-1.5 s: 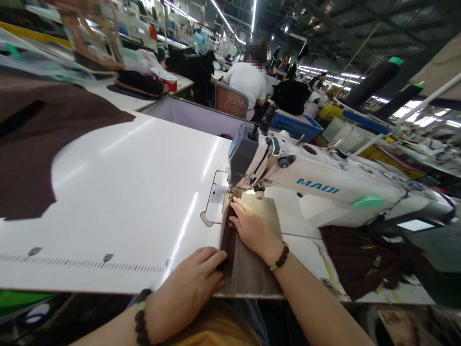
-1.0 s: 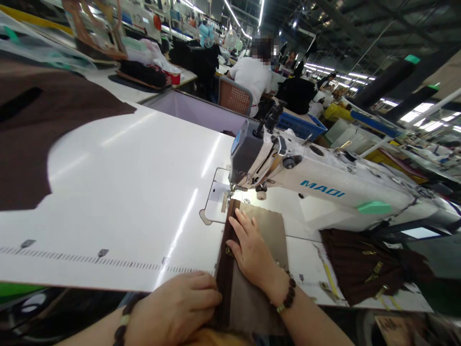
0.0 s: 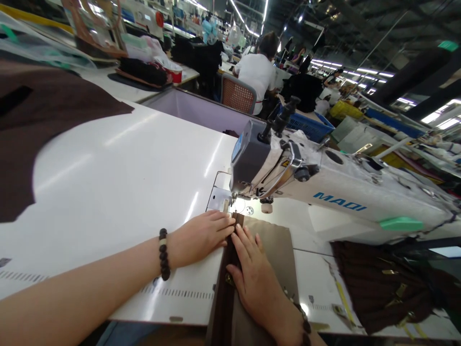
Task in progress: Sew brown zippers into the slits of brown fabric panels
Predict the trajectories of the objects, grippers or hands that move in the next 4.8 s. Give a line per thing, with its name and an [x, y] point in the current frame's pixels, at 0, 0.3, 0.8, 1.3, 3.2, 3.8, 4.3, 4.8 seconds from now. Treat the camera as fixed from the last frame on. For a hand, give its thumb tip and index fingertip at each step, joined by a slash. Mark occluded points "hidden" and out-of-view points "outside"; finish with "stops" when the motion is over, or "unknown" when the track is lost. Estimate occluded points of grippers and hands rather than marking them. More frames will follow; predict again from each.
brown zipper with tan pocket lining: [254, 284] [254, 271] [259, 260] [269, 282] [255, 278] [242, 255] stops
brown fabric panel with slit: [29, 120] [29, 120] [29, 120] [29, 120] [29, 120] outside hidden hidden
left hand: [228, 241]/[237, 230] [230, 234]/[237, 220] [230, 231]/[236, 213] [224, 304]/[233, 291] [236, 332]/[228, 343] [24, 192]/outside unknown
right hand: [236, 263]/[231, 235] [236, 248]/[232, 223] [236, 240]/[231, 216] stops

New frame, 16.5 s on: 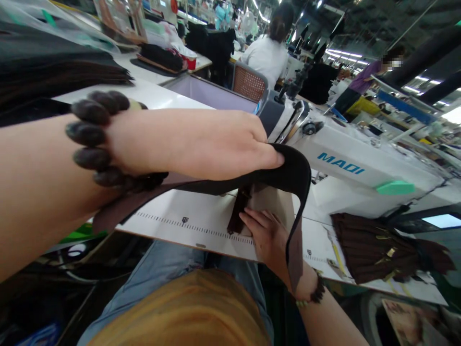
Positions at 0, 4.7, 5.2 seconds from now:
brown fabric panel with slit: [241, 178] [232, 222] [232, 221]
left hand: [270, 165]/[248, 167] [234, 251]/[242, 231] [237, 253]/[246, 231]

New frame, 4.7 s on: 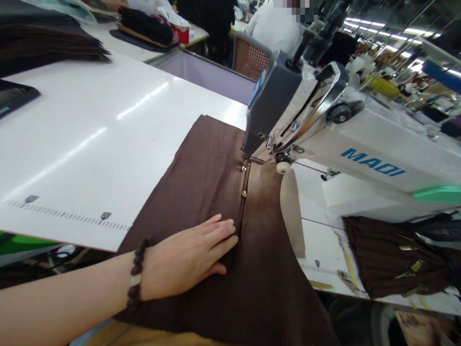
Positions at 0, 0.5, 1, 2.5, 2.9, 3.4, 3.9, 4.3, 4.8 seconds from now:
brown zipper with tan pocket lining: [291, 211] [291, 211] [291, 211] [291, 211] [291, 211] [291, 207] [291, 202] [291, 198] [289, 195]
brown fabric panel with slit: [227, 231] [227, 230] [228, 228] [223, 215] [224, 212] [225, 210] [224, 201] [225, 190] [223, 189]
left hand: [229, 269]/[239, 242] [232, 271]/[244, 242] [233, 270]/[243, 243] [234, 257]/[243, 233] [233, 249]/[243, 226] [231, 245]/[244, 222] [233, 223]/[245, 205] [235, 211]/[246, 195] [235, 212]/[245, 196]

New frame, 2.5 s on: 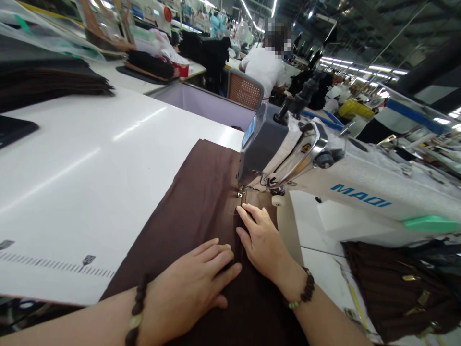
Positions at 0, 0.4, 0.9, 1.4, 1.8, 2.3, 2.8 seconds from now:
brown zipper with tan pocket lining: [288, 231] [288, 231] [290, 232] [290, 227] [289, 222] stops
brown fabric panel with slit: [220, 250] [221, 246] [222, 243] [221, 232] [221, 220] stops
left hand: [233, 302]/[242, 270] [231, 291]/[241, 262] [229, 285]/[243, 257] [231, 258]/[243, 236] [232, 243]/[244, 225] stops
right hand: [241, 228]/[236, 208] [249, 229]/[242, 210] [245, 230]/[244, 210] [246, 213]/[244, 197] [246, 205]/[243, 196] stops

